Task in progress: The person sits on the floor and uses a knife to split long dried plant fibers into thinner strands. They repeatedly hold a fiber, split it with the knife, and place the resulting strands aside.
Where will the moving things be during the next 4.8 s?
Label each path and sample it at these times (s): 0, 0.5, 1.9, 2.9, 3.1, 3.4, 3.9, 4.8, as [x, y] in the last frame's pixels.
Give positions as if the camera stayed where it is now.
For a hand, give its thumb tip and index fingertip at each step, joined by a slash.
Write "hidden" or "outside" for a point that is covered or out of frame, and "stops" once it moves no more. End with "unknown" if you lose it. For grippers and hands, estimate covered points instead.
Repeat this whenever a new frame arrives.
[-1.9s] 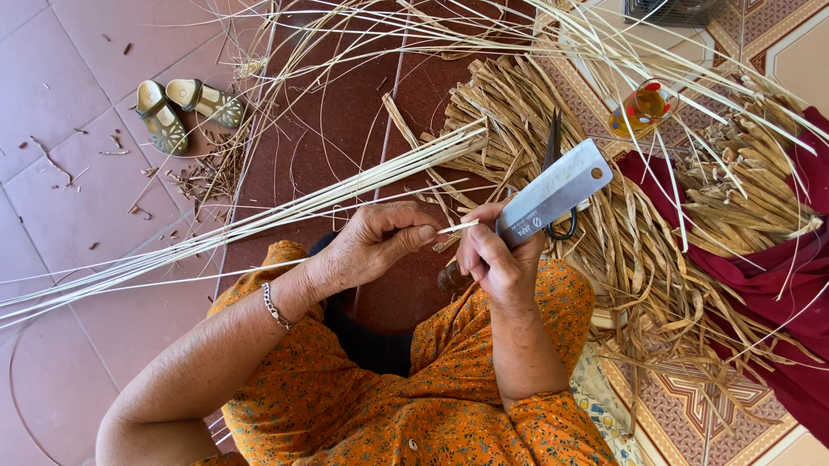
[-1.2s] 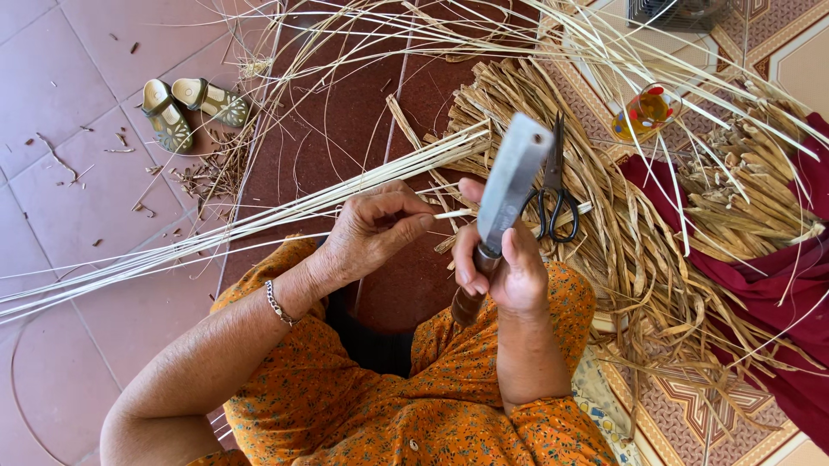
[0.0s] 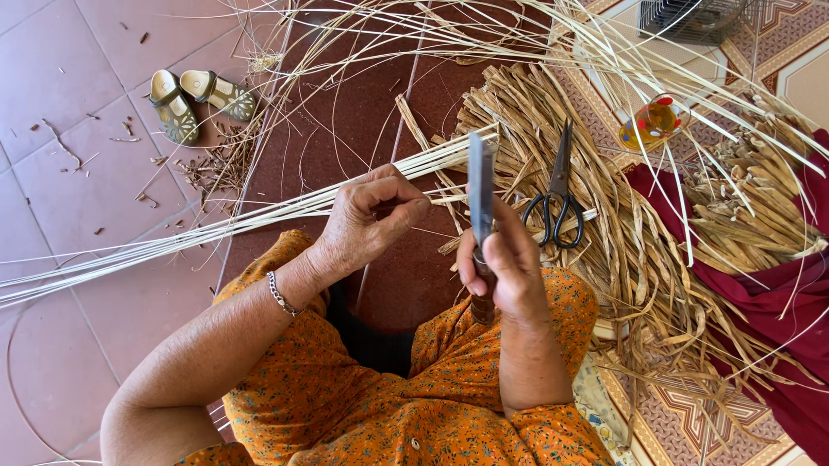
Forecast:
cleaver knife with wooden handle: [481, 217] [472, 228] [463, 233] [459, 226] [460, 226] [459, 223] [452, 223] [452, 219]
right hand: [496, 238]/[469, 196] [494, 237]/[445, 203] [490, 242]/[440, 211] [484, 231]/[435, 205] [484, 226]/[433, 209] [483, 222]/[434, 210] stops

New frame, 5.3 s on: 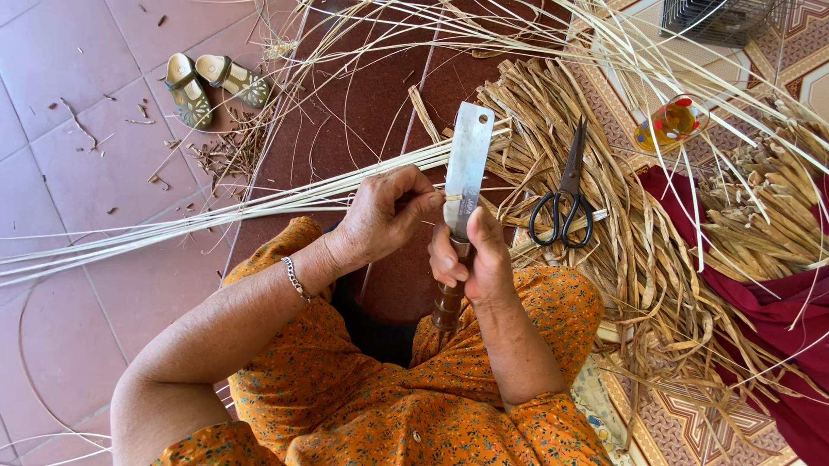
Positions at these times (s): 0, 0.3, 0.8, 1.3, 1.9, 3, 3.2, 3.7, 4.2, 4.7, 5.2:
cleaver knife with wooden handle: [460, 207] [463, 202] [462, 208] [509, 191] [486, 215] [566, 264] [584, 232] [523, 184] [537, 173] [486, 230] [479, 205]
long pale fiber strand: [448, 197] [446, 196] [440, 200] [414, 206] [440, 202] [460, 313] [459, 288] [437, 250] [419, 218] [423, 204] [422, 201]
left hand: [441, 201]/[427, 199] [450, 216]/[423, 214] [433, 211]/[427, 215] [392, 219]/[381, 224] [425, 204]/[419, 203] [448, 312]/[441, 286] [449, 292]/[428, 280] [432, 254]/[430, 245] [410, 223]/[409, 218] [414, 209]/[405, 202] [410, 204]/[408, 201]
right hand: [483, 212]/[444, 205] [481, 213]/[449, 204] [486, 210]/[450, 201] [534, 192]/[489, 184] [509, 227]/[461, 199] [573, 298]/[504, 287] [597, 257]/[540, 230] [550, 182]/[504, 167] [560, 165]/[524, 151] [507, 246]/[460, 197] [500, 202]/[454, 194]

